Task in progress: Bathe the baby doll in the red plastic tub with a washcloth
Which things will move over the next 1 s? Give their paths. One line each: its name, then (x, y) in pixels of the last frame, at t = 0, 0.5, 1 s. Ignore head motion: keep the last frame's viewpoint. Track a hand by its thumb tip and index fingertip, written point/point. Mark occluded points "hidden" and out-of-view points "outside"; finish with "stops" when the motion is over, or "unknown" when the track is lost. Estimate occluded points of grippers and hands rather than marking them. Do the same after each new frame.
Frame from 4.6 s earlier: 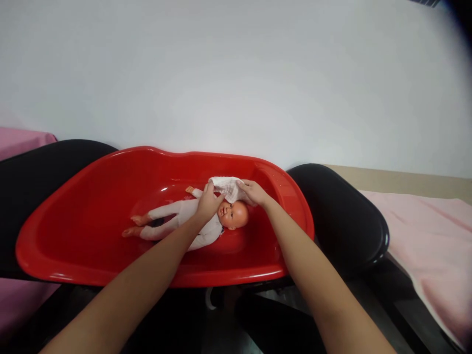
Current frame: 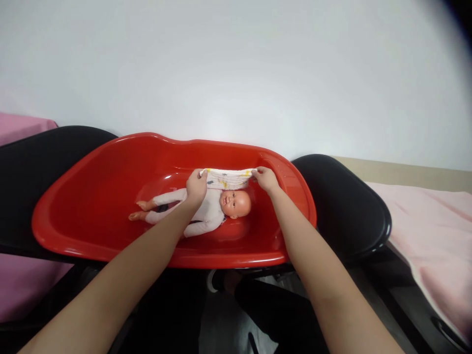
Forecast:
left hand: (205, 171)/(205, 178) (204, 173)/(206, 172) (204, 182)/(206, 172)

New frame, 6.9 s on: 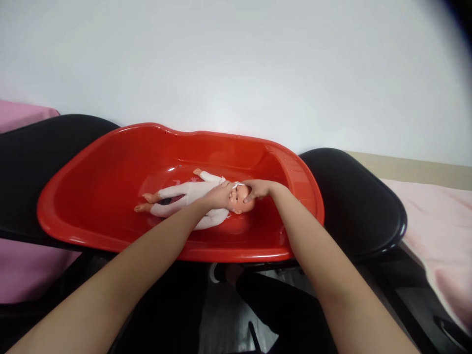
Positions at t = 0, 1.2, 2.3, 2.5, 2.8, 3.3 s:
white patterned washcloth: (237, 185) (240, 186) (249, 193) (238, 184) stops
right hand: (246, 203)/(237, 190) (244, 208)/(241, 193) (241, 204)/(245, 190) (240, 208)/(239, 185) stops

